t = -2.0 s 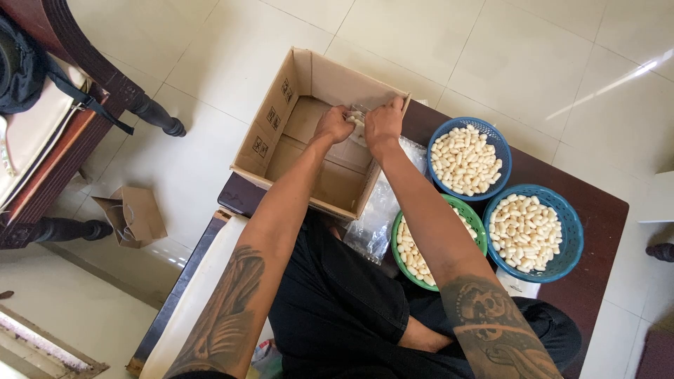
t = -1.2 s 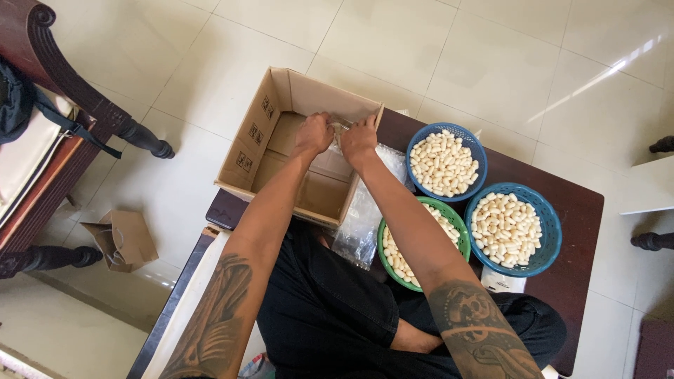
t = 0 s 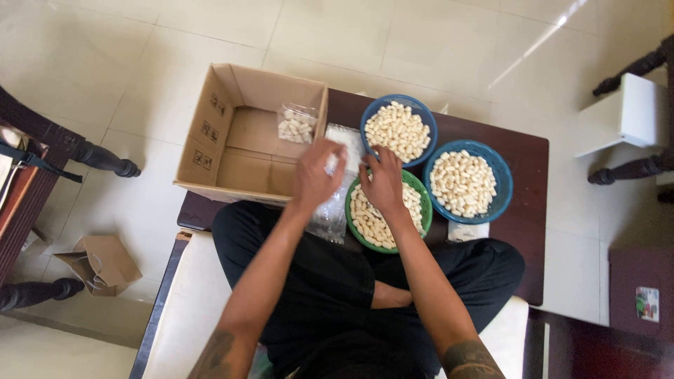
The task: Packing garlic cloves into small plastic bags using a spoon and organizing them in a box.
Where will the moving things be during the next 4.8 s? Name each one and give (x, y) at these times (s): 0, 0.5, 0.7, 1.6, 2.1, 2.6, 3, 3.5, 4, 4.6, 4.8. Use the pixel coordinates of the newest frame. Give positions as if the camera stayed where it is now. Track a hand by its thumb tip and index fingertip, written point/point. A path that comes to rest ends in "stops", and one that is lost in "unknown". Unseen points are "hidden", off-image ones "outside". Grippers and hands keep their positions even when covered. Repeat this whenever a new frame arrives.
small clear plastic bag: hidden hidden hidden hidden hidden (344, 153) (387, 203) (388, 235) (372, 274) (366, 264) (372, 256)
metal spoon: hidden (409, 236) (410, 239) (411, 252) stops
left hand: (346, 153)/(346, 151) (331, 212)/(337, 194) (328, 208)/(330, 202) (329, 211)/(327, 214) (337, 179)/(338, 178) (342, 154)/(342, 154) (380, 201)/(380, 197) (386, 241)/(380, 240) (381, 243)/(376, 241) (373, 261)/(370, 237) (363, 247)/(364, 240)
right hand: (361, 167)/(364, 160) (410, 234)/(408, 232) (408, 234)/(407, 230) (359, 234)/(360, 228) (367, 223)/(373, 205) (386, 233)/(391, 217) (388, 225)/(414, 201) (382, 258)/(390, 246) (387, 254)/(386, 252) (382, 255)/(383, 254) (399, 248)/(398, 244)

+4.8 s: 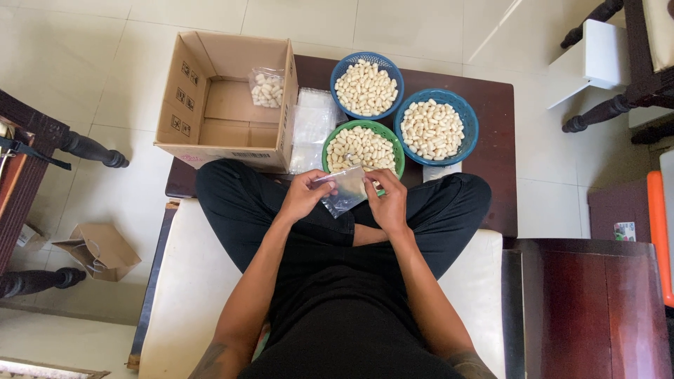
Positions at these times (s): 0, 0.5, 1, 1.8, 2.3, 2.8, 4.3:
small clear plastic bag: (343, 191) (350, 184) (348, 185) (330, 191) (321, 188) (320, 187) (326, 160)
left hand: (336, 185)/(337, 180) (337, 177)/(334, 171) (336, 175)/(334, 169) (300, 170)/(320, 154) (291, 170)/(320, 160) (287, 171)/(319, 165) (340, 182)/(319, 140)
right hand: (366, 178)/(364, 174) (375, 176)/(384, 165) (366, 179)/(370, 179) (315, 229)/(316, 194) (321, 217)/(329, 193) (330, 209)/(328, 199) (392, 180)/(402, 177)

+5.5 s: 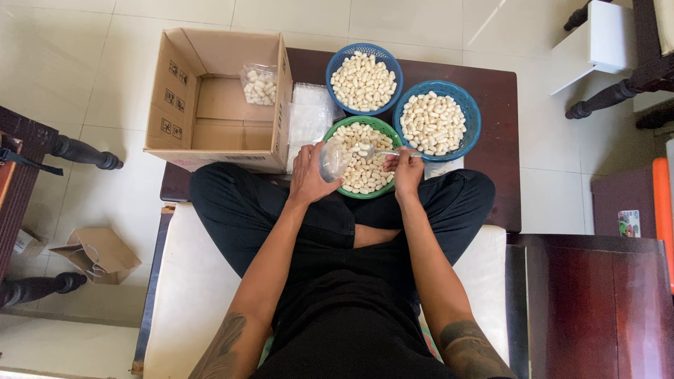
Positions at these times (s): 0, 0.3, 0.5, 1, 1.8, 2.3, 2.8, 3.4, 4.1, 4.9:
metal spoon: (383, 152) (367, 149) (378, 143) (372, 162) (368, 148) (374, 157) (381, 150) (379, 142) (374, 157) (377, 157)
right hand: (404, 147)/(395, 151) (382, 142)/(376, 147) (395, 139)/(388, 141) (384, 156)/(378, 160) (384, 142)/(380, 145) (385, 151)/(379, 154) (399, 147)/(392, 149) (394, 135)/(387, 139) (393, 151)/(385, 155) (395, 155)/(389, 156)

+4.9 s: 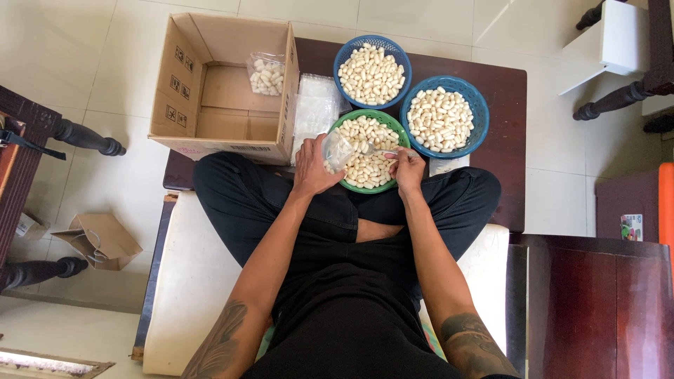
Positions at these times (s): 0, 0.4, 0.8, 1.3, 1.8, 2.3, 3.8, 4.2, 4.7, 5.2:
right hand: (400, 149)/(395, 150) (405, 148)/(397, 150) (405, 148)/(398, 150) (405, 148)/(396, 151) (393, 140)/(387, 141) (387, 150)/(381, 155) (414, 152)/(407, 153) (405, 141)/(395, 143) (393, 149)/(386, 153) (407, 144)/(400, 147)

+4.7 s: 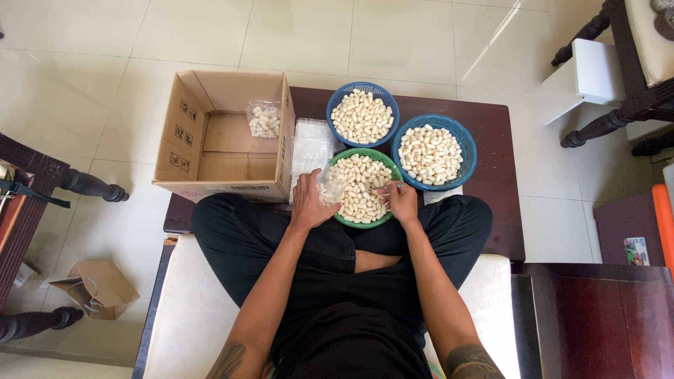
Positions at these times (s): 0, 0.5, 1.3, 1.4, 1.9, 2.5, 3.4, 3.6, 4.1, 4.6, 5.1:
metal spoon: (379, 189) (381, 184) (379, 180) (371, 180) (378, 192) (377, 190) (385, 182) (377, 177) (390, 175) (385, 190) (385, 183)
right hand: (387, 183)/(380, 188) (399, 178)/(393, 181) (398, 176)/(391, 178) (387, 177)/(381, 179) (394, 186)/(387, 191) (391, 182)/(385, 186) (404, 176)/(397, 177) (392, 174)/(386, 174) (405, 173)/(401, 172) (391, 182)/(384, 187) (402, 177)/(394, 179)

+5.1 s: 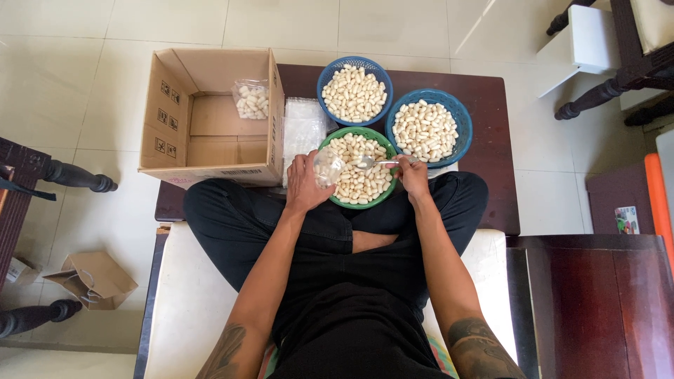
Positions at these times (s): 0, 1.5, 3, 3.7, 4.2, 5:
metal spoon: (380, 162) (370, 168) (375, 163) (371, 163) (361, 153) hidden
right hand: (398, 155)/(389, 157) (374, 164)/(370, 167) (391, 156)/(382, 160) (393, 154)/(383, 158) (382, 152)/(372, 151) (343, 173)/(342, 173)

